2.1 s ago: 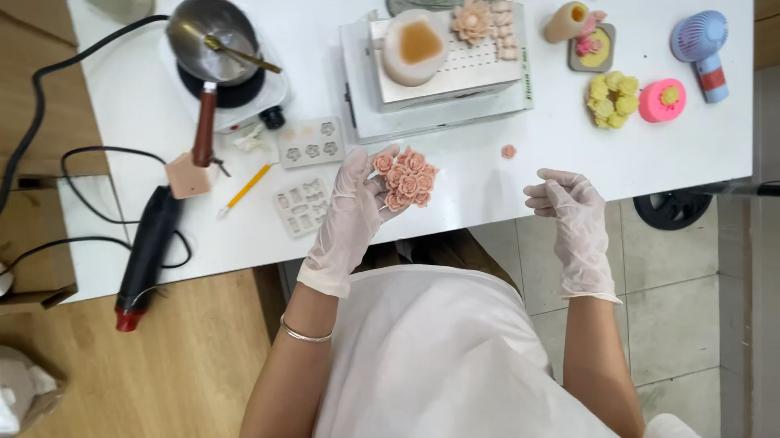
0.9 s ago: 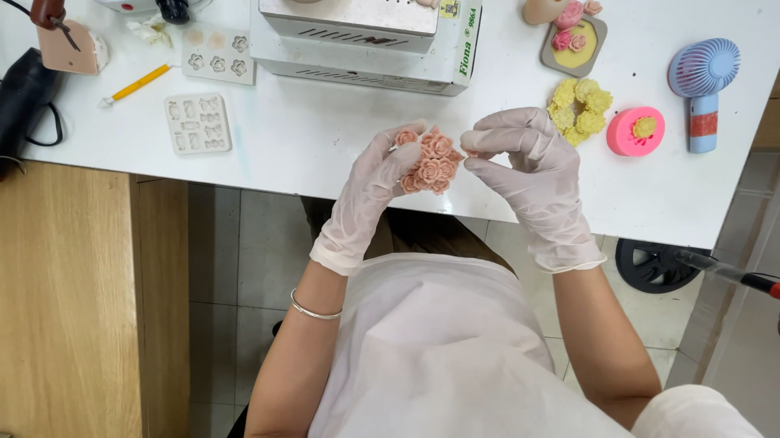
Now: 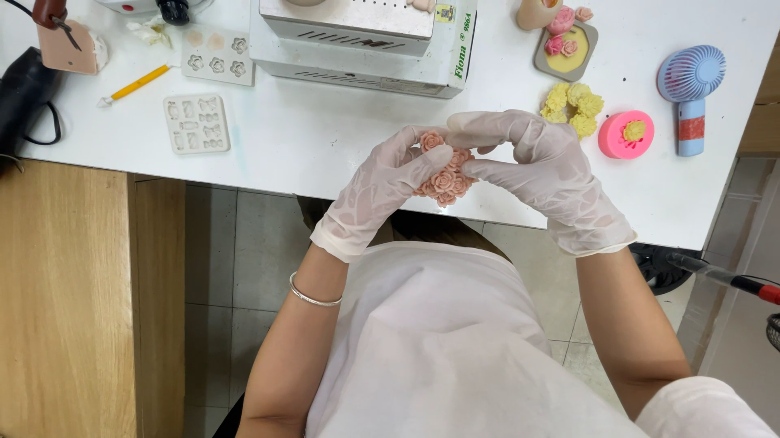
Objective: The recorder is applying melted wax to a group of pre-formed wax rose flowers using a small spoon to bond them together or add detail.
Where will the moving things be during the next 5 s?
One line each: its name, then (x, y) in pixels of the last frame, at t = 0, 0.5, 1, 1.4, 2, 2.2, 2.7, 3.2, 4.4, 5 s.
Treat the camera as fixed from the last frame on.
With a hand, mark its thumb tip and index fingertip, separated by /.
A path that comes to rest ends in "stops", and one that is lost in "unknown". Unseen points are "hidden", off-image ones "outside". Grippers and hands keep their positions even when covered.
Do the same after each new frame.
pink wax rose cluster: (444, 170) (380, 142) (225, 85) (119, 38) outside outside outside (112, 11) outside outside
left hand: (441, 152)/(448, 139) (382, 131)/(387, 111) (204, 63)/(229, 52) (98, 17)/(118, 1) outside outside outside (125, 20)/outside outside outside
right hand: (467, 170)/(461, 129) (407, 129)/(399, 71) (358, 25)/(352, 12) outside outside outside outside outside outside outside

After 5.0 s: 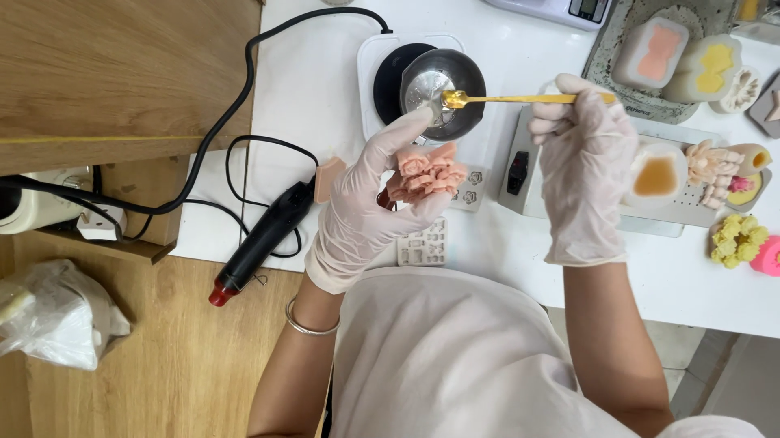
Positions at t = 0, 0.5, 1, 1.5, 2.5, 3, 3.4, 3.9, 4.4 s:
pink wax rose cluster: (425, 174) (442, 154) (455, 158) (457, 151) (436, 150) (422, 199) (439, 199) (424, 191) (404, 169)
long gold spoon: (524, 99) (609, 142) (631, 199) (603, 247) (597, 128) (494, 109) (498, 112) (480, 106) (492, 94)
steel saucepan with wooden handle: (442, 96) (442, 96) (442, 96) (442, 96) (442, 96) (442, 96) (451, 110) (440, 108) (436, 97)
left hand: (448, 195)/(423, 118) (444, 161)/(430, 108) (454, 164)/(446, 111) (450, 157)/(448, 113) (425, 145)/(423, 114) (420, 188)/(389, 149) (439, 184)/(426, 163) (421, 177)/(409, 157) (401, 153)/(377, 138)
right hand: (598, 89)/(568, 84) (702, 138)/(669, 138) (715, 212)/(664, 183) (662, 283)/(631, 244) (671, 130)/(641, 120) (534, 93)/(515, 91) (535, 99)/(518, 96) (523, 83)/(504, 86) (543, 69)/(519, 71)

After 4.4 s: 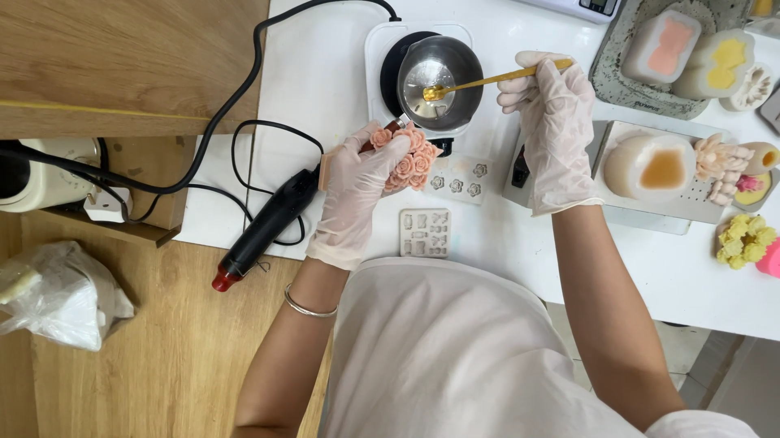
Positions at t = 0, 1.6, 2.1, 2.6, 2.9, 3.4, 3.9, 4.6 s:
pink wax rose cluster: (407, 157) (490, 181) (490, 172) (481, 170) (482, 169) (482, 167) (421, 150) (416, 142)
long gold spoon: (496, 79) (650, 154) (652, 167) (654, 178) (655, 184) (672, 172) (713, 120) (497, 102)
left hand: (404, 139)/(381, 126) (496, 201)/(532, 83) (492, 197)/(538, 76) (483, 196)/(526, 80) (482, 191)/(527, 84) (489, 200)/(523, 87) (445, 129)/(447, 151) (387, 65)/(432, 127)
right hand: (550, 58)/(526, 60) (718, 164)/(702, 170) unknown

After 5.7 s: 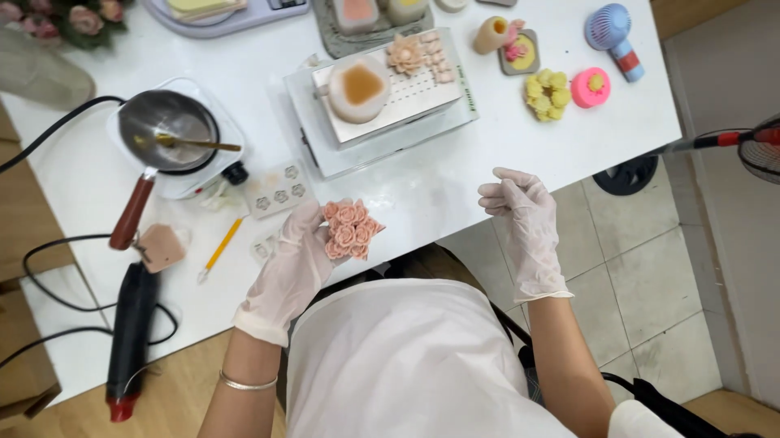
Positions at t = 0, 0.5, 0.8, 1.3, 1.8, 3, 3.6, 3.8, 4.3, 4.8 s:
pink wax rose cluster: (350, 230) (436, 211) (478, 191) (543, 115) (524, 116) (361, 201) (355, 215) (354, 212) (348, 214) (324, 221)
small pink wax rose: (517, 24) (517, 24) (517, 24) (530, 47) (551, 84) (383, 181) (380, 190) (381, 192) (369, 199) (347, 208)
left hand: (306, 204)/(343, 207) (401, 192)/(426, 192) (440, 174)/(461, 172) (516, 98)/(515, 93) (516, 101)/(495, 93) (349, 195)/(349, 170) (363, 205)/(363, 197) (369, 204)/(364, 190) (356, 213)/(340, 188) (335, 220)/(317, 194)
right hand: (506, 181)/(498, 174) (568, 75)/(567, 70) (543, 20)/(545, 10) (526, 26)/(524, 22) (577, 72)/(574, 57) (388, 186)/(386, 173) (384, 197)/(384, 182) (383, 203)/(386, 184) (375, 207)/(374, 190) (352, 208)/(350, 198)

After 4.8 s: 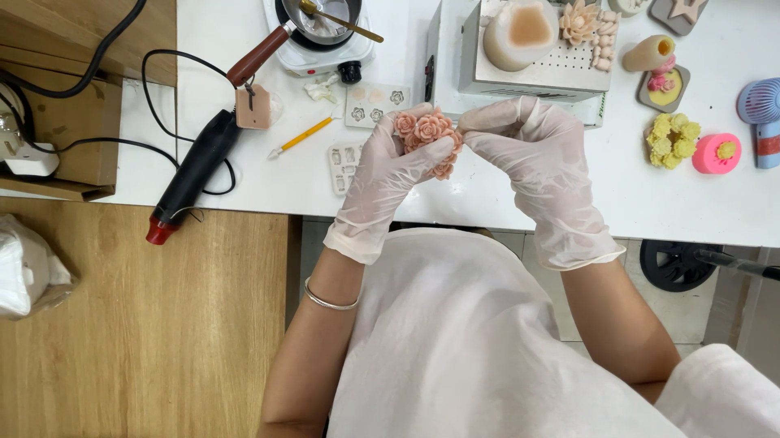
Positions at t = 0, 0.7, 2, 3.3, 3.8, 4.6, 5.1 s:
pink wax rose cluster: (429, 139) (361, 111) (341, 53) (339, 53) (319, 50) (297, 32) (314, 49)
small pink wax rose: (458, 136) (385, 107) (355, 34) (356, 39) (346, 37) (330, 33) (341, 44)
left hand: (446, 141)/(431, 110) (371, 113)/(366, 79) (349, 51)/(348, 33) (354, 54)/(347, 33) (323, 39)/(327, 26) (308, 27)/(308, 9) outside/(330, 30)
right hand: (471, 135)/(475, 123) (400, 112)/(402, 100) (372, 38)/(381, 35) (369, 49)/(373, 41) outside/(389, 8) (342, 37)/(346, 35) (353, 41)/(360, 49)

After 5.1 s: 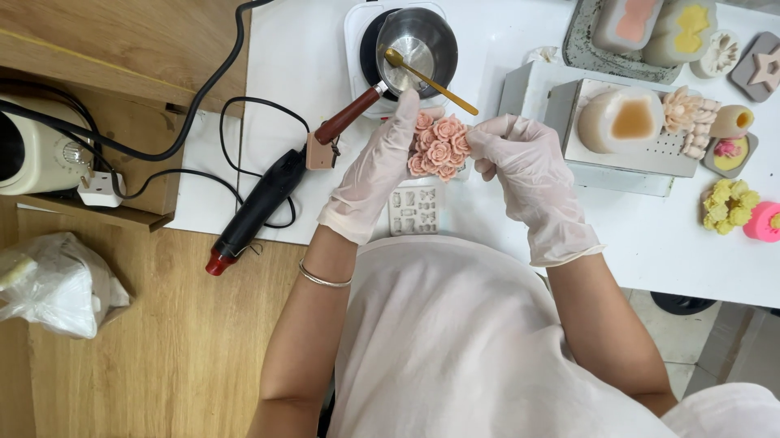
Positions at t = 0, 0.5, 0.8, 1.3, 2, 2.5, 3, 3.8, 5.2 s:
pink wax rose cluster: (438, 145) (439, 147) (440, 144) (439, 139) (438, 131) (437, 128) (431, 127) (441, 140) (433, 135)
left hand: (406, 99)/(445, 115) (423, 105)/(446, 119) (446, 123)/(447, 115) (454, 142)/(443, 109) (462, 153)/(447, 102) (462, 151)/(444, 101) (456, 144)/(441, 104) (432, 113)/(446, 109) (454, 140)/(441, 114)
right hand: (474, 136)/(476, 140) (470, 137)/(475, 142) (467, 138)/(473, 144) (467, 136)/(473, 142) (470, 140)/(476, 140) (472, 134)/(477, 136) (475, 133)/(476, 131) (466, 145)/(476, 131) (454, 155)/(468, 130)

